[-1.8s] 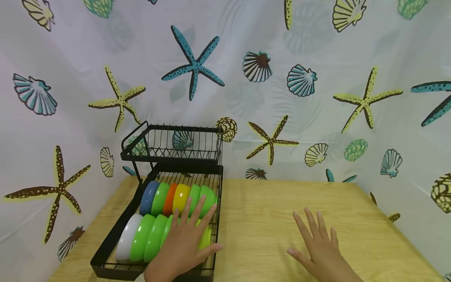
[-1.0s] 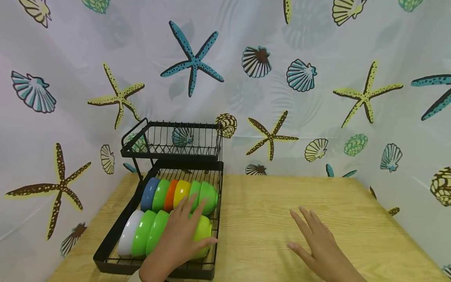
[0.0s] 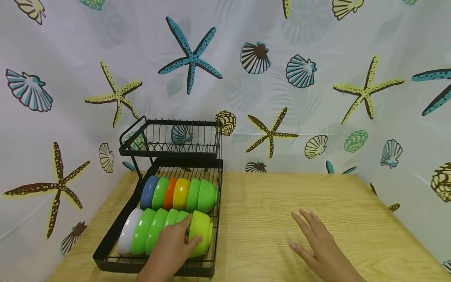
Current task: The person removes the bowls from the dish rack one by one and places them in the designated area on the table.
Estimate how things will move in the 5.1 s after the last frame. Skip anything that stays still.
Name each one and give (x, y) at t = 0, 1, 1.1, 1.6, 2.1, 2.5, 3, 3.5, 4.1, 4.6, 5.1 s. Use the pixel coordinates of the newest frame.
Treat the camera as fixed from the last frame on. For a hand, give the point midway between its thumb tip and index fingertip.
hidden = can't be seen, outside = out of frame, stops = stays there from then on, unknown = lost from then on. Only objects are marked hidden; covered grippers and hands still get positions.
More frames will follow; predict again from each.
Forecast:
lime yellow plastic bowl: (201, 233) (204, 228) (204, 228) (204, 222) (210, 219) (229, 223) (251, 238) (260, 251) (262, 247) (258, 212) (255, 190)
left hand: (202, 222) (201, 223) (200, 222) (198, 217) (203, 217) (221, 221) (242, 241) (252, 260) (249, 251) (233, 229) (221, 228)
right hand: (287, 222) (287, 224) (287, 224) (286, 224) (285, 224) (284, 223) (279, 235) (278, 263) (274, 263) (264, 226) (258, 201)

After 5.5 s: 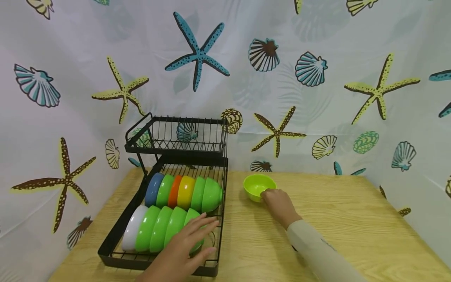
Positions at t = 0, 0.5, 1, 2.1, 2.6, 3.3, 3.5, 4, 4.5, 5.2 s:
green plastic bowl: (192, 222) (192, 222) (192, 222) (192, 222) (192, 222) (206, 229) (206, 229) (206, 228) (219, 222) (247, 223)
right hand: (261, 197) (259, 197) (258, 197) (260, 200) (271, 205) (274, 211) (275, 213) stops

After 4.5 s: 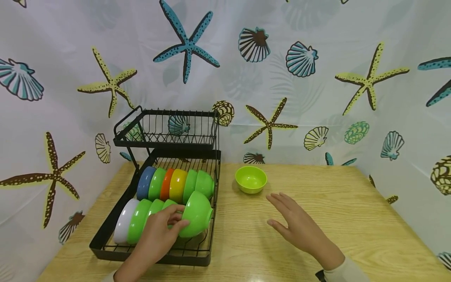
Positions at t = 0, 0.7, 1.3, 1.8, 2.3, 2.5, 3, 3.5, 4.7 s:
green plastic bowl: (197, 215) (216, 213) (228, 216) (237, 225) (237, 230) (237, 230) (239, 228) (258, 204) (291, 177)
left hand: (193, 212) (208, 213) (219, 225) (223, 233) (226, 242) (226, 243) (224, 236) (210, 228) (199, 226)
right hand: (267, 206) (265, 206) (260, 212) (252, 229) (254, 241) (253, 240) (255, 237) (271, 217) (292, 186)

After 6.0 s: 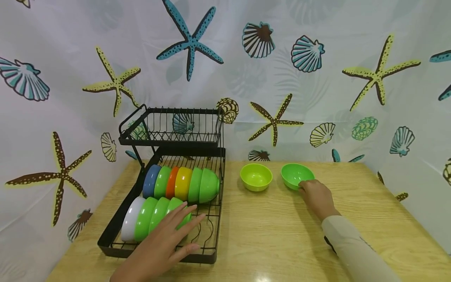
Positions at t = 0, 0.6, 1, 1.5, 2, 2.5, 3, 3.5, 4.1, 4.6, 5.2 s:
green plastic bowl: (177, 212) (177, 212) (177, 212) (177, 212) (179, 220) (178, 220) (179, 220) (180, 219) (191, 215) (205, 218) (236, 225)
left hand: (206, 225) (198, 213) (184, 200) (175, 205) (176, 211) (174, 215) (173, 214) (173, 212) (179, 209) (191, 213) (215, 226)
right hand: (297, 187) (288, 183) (283, 192) (279, 199) (278, 204) (276, 206) (278, 209) (277, 207) (277, 209) (277, 210) (275, 213)

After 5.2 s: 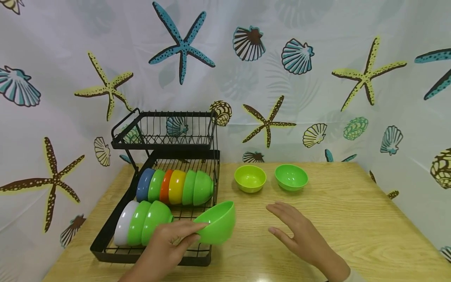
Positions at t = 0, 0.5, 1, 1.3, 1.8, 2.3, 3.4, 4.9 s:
green plastic bowl: (216, 223) (229, 229) (235, 235) (235, 239) (235, 242) (235, 242) (265, 195) (290, 173)
left hand: (207, 227) (220, 240) (228, 250) (228, 253) (227, 259) (227, 259) (209, 228) (203, 229)
right hand: (267, 213) (262, 224) (254, 239) (253, 248) (253, 253) (252, 251) (276, 209) (291, 182)

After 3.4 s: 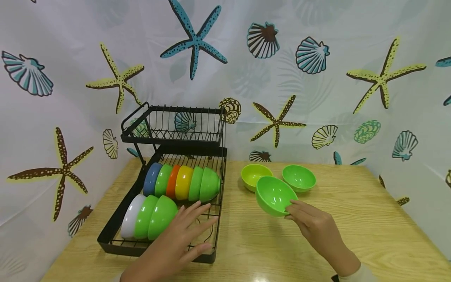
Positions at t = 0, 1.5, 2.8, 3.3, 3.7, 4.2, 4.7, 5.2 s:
green plastic bowl: (276, 196) (299, 175) stops
left hand: (217, 226) (211, 227) (194, 206) (171, 197) (169, 202) (165, 208) (163, 212) (163, 212)
right hand: (285, 210) (299, 183) (288, 186) (284, 194) (283, 202) (284, 206) (284, 208) (285, 210)

